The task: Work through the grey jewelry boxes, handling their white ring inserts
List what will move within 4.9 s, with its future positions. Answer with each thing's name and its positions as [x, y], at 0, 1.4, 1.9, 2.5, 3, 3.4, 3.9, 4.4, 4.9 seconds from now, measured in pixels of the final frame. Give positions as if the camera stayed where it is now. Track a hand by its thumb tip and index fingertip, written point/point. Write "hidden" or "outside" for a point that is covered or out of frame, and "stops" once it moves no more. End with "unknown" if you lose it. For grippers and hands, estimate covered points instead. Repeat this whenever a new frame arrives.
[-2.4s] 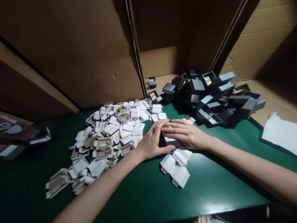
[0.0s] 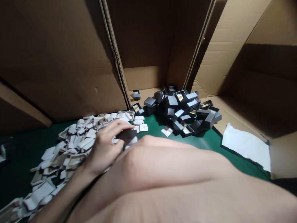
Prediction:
grey jewelry box: [128, 135] outside stops
grey jewelry box: [149, 103] [149, 103] [150, 108] [148, 131] [153, 137] [151, 132] stops
unfolded white card inserts: [154, 182] [154, 182] [158, 179] [151, 164] [155, 168] [151, 171] stops

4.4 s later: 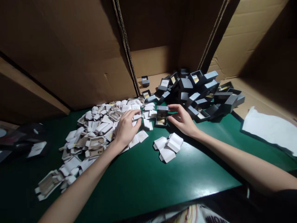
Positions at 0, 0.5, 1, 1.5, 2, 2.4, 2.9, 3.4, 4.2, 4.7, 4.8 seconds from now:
white ring insert: [148, 125] [149, 129] [154, 130] [165, 111] [160, 122] [158, 123] [157, 122] [155, 123] [158, 121] stops
left hand: [141, 119]/[142, 112] [149, 130]/[152, 119] [151, 131]/[156, 120] [156, 135]/[163, 130] [157, 138]/[165, 136] [154, 136]/[164, 131] [154, 135]/[163, 127] [153, 135]/[163, 130] [135, 136]/[141, 124] [129, 138]/[138, 126] [129, 137]/[138, 127]
right hand: [170, 117]/[169, 108] [170, 124]/[165, 125] [167, 130]/[158, 134] [175, 117]/[166, 114] [169, 123]/[163, 124] [170, 124]/[161, 124] [171, 124]/[162, 126] [167, 127]/[159, 128] stops

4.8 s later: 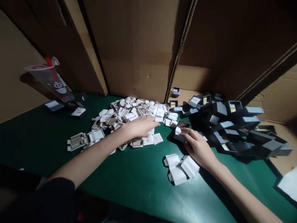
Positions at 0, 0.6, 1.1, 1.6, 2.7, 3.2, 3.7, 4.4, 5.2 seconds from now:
grey jewelry box: [181, 131] [181, 132] [181, 131] [181, 131] [182, 130] [181, 130] [182, 131] [194, 133] [194, 133]
white ring insert: [178, 131] [178, 131] [178, 131] [178, 130] [178, 130] [177, 130] [178, 130] [185, 130] hidden
white ring insert: hidden hidden hidden hidden hidden hidden [172, 118] [183, 121] [192, 131]
left hand: [147, 132]/[158, 127] [157, 125]/[163, 126] [160, 121]/[163, 119] [159, 120]/[159, 121] unknown
right hand: [187, 141]/[179, 137] [188, 143]/[178, 136] [188, 141]/[178, 135] [188, 141]/[179, 135] [188, 141]/[179, 136] [187, 140]/[179, 136] [187, 140]/[178, 136] [196, 137]/[198, 127] [194, 139]/[195, 131]

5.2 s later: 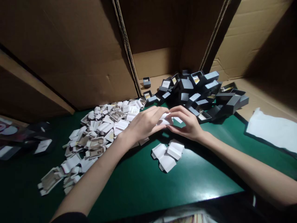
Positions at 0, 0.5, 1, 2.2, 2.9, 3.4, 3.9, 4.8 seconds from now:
grey jewelry box: [163, 125] [162, 117] [163, 118] [166, 120] [168, 120] [169, 119] [170, 117] [164, 116]
left hand: [164, 125]/[168, 114] [163, 129]/[163, 105] [163, 129]/[163, 106] [164, 127]/[167, 118] [161, 127]/[162, 125] [162, 126]/[163, 129] [167, 127]/[168, 125] [167, 129]/[164, 120]
right hand: [169, 126]/[167, 119] [170, 125]/[166, 121] [168, 126]/[166, 123] [169, 124]/[167, 125] [168, 124]/[168, 125] [169, 124]/[169, 126] [171, 122]/[171, 123] [168, 121]/[167, 119]

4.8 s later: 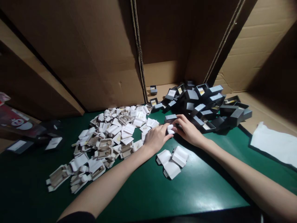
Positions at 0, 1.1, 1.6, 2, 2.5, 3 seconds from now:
left hand: [172, 136]/[169, 126] [173, 137]/[169, 127] [172, 137]/[169, 126] [171, 135]/[173, 134] stops
right hand: [174, 127]/[173, 125] [176, 127]/[172, 127] [175, 127]/[172, 127] [174, 128]/[171, 126] [214, 183]/[209, 177] [214, 185]/[205, 184]

